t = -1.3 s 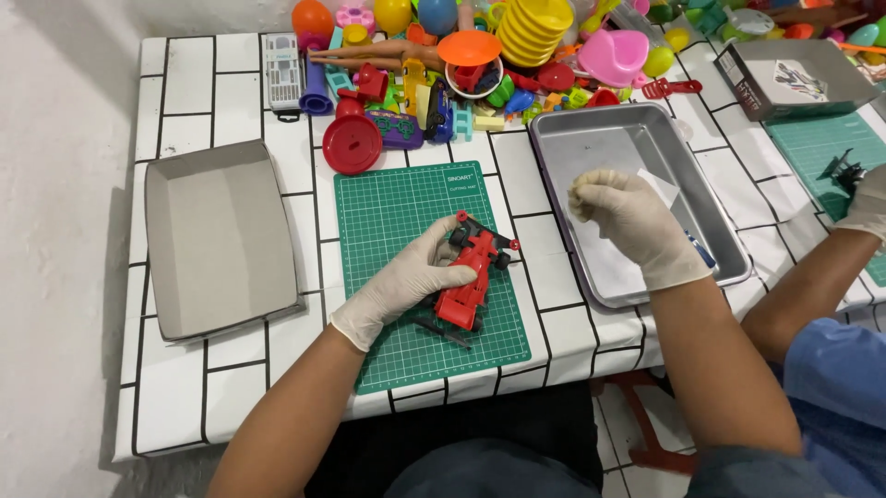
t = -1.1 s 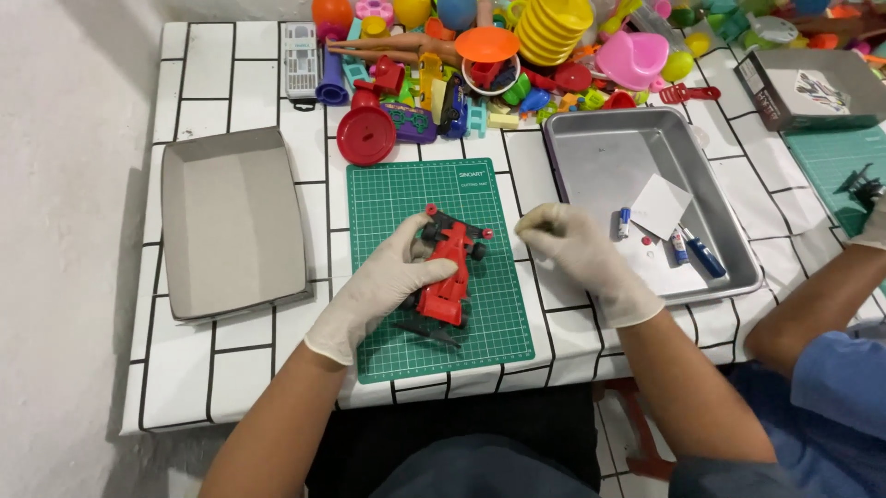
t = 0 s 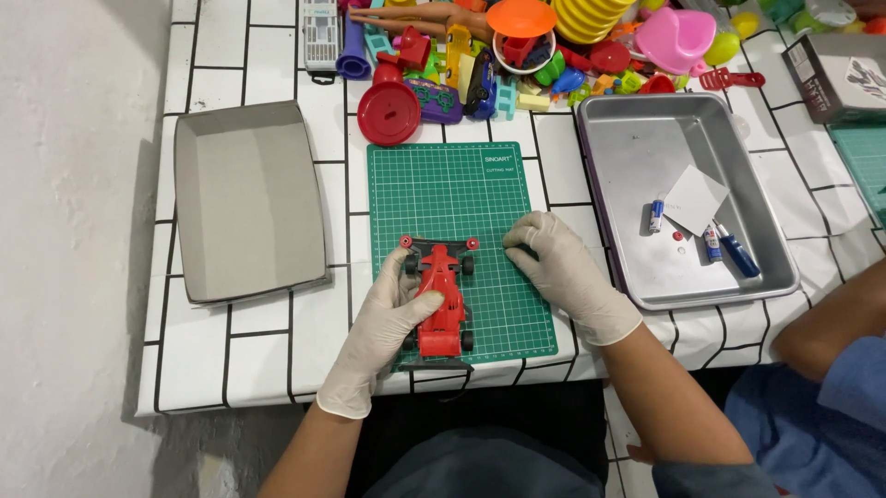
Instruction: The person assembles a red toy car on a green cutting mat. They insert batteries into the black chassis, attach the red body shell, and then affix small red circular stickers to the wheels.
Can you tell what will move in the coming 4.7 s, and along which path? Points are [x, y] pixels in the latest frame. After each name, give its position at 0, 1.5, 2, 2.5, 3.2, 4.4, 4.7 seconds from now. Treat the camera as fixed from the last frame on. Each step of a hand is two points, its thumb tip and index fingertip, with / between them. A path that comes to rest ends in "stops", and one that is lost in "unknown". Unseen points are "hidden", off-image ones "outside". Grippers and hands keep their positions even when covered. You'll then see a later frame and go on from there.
red toy race car: [439, 302] [532, 366] [535, 364] [530, 365] [525, 360] stops
left hand: [444, 301]/[427, 250] [550, 376]/[532, 289] [553, 372]/[537, 290] [549, 375]/[535, 289] [547, 368]/[515, 282] stops
right hand: [509, 252]/[505, 244] [540, 294]/[539, 286] [541, 295]/[538, 292] [533, 295]/[531, 293] [535, 299]/[533, 292] [534, 303]/[538, 294] [528, 301]/[531, 298]

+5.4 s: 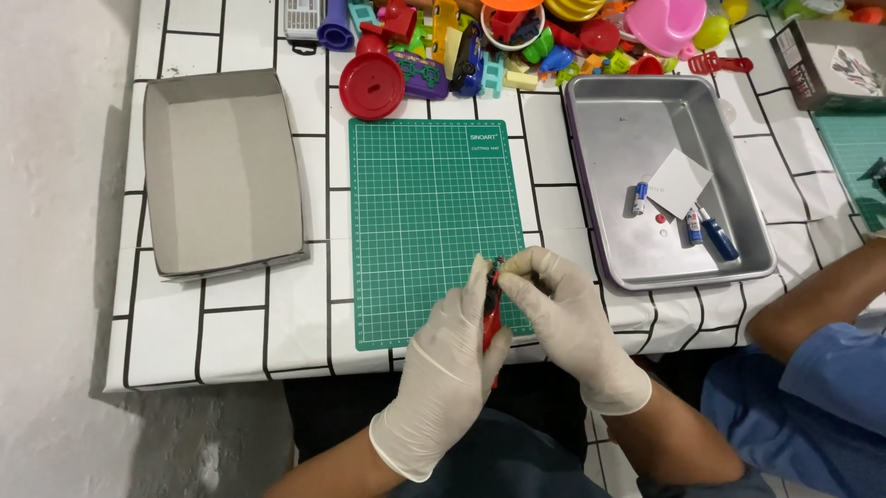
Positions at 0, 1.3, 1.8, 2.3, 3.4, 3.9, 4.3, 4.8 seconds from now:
red toy race car: [491, 321] [453, 247] [461, 250] [463, 251] [444, 232] stops
small red round roller: [659, 219] [596, 269] [545, 308] [532, 309] [517, 276] [527, 275] [523, 271] [520, 268]
left hand: [505, 334]/[482, 259] [453, 235]/[445, 220] [495, 252]/[464, 216] [493, 255]/[463, 214] [461, 233]/[441, 204] [468, 233]/[452, 204] stops
right hand: [502, 277]/[500, 288] [589, 277]/[589, 256] [530, 320]/[531, 298] [524, 313]/[521, 297] [614, 206]/[618, 188] [629, 126]/[626, 118] stops

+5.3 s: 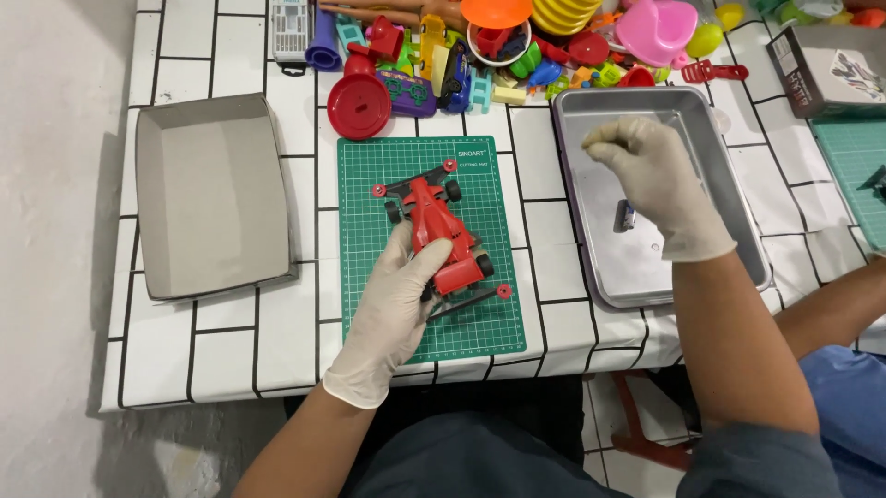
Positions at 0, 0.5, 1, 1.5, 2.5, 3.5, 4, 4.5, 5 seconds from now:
red toy race car: [440, 237] [453, 229] [443, 233] [435, 234] [418, 226] [410, 224] [403, 224] [386, 216] [381, 215]
small red round roller: [504, 290] [521, 284] [509, 290] [501, 289] [487, 277] hidden hidden [454, 257] [436, 245]
left hand: [454, 238]/[441, 210] [476, 237]/[449, 199] [467, 241]/[438, 199] [458, 242]/[422, 196] [437, 237]/[399, 189] [436, 240]/[377, 181] [427, 239]/[365, 178] [413, 231]/[353, 176] [398, 217]/[363, 188]
right hand: [592, 150]/[587, 141] [538, 268]/[539, 269] [515, 283]/[518, 283] [511, 281]/[514, 280] [493, 271]/[491, 271] [490, 266]/[493, 264] [486, 264]/[487, 264] [497, 258]/[498, 255] [470, 252]/[462, 245]

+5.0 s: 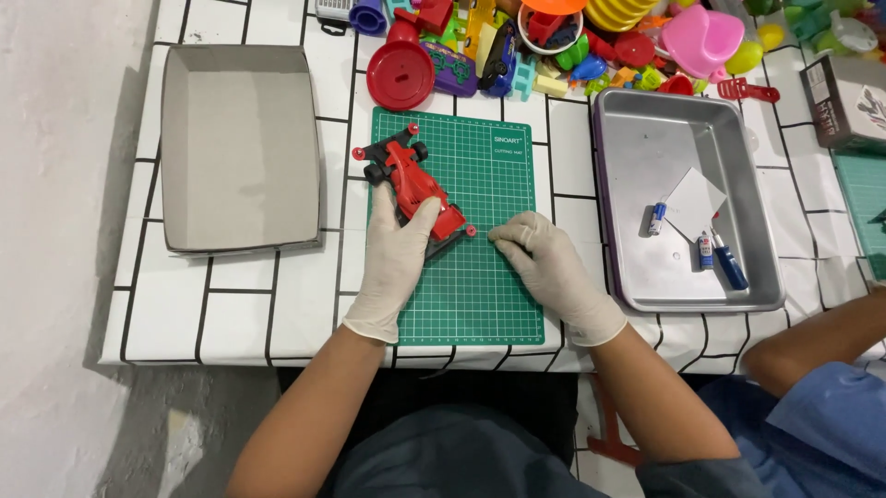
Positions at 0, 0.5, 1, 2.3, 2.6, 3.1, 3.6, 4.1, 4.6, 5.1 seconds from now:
red toy race car: [418, 192] [419, 190] [419, 191] [458, 225] stops
left hand: [438, 196]/[401, 163] [443, 197]/[406, 164] [442, 196]/[406, 162] [495, 246]/[435, 179] [492, 249]/[431, 182] [487, 251]/[426, 183] [487, 254]/[426, 185] [487, 253]/[418, 179] stops
right hand: [499, 242]/[491, 234] [506, 263]/[500, 252] [504, 258]/[498, 253] [520, 268]/[519, 265] [519, 268]/[519, 263] [513, 269]/[515, 264] [513, 264]/[513, 261] [515, 273]/[518, 269] [514, 283]/[519, 271] [522, 277]/[520, 274]

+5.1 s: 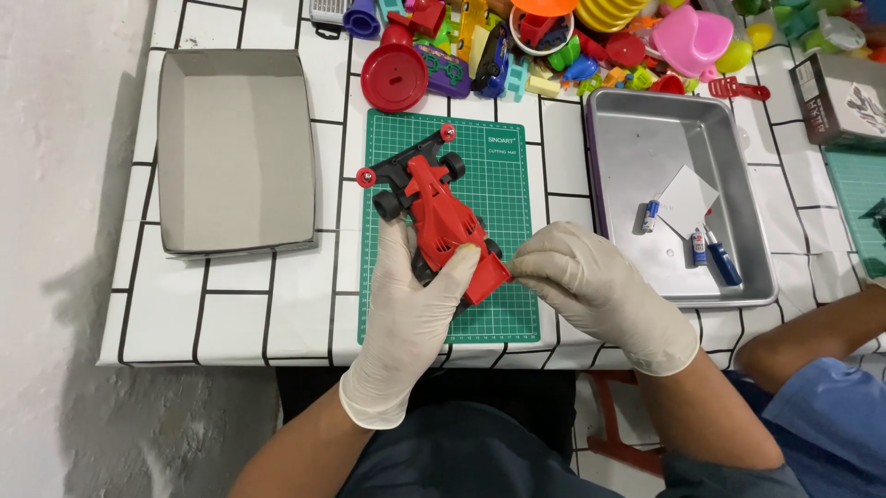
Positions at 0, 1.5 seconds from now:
red toy race car: [444, 224] [467, 201]
left hand: [480, 248]/[413, 171] [485, 209]/[473, 190]
right hand: [516, 273]/[513, 270] [724, 217]/[709, 219]

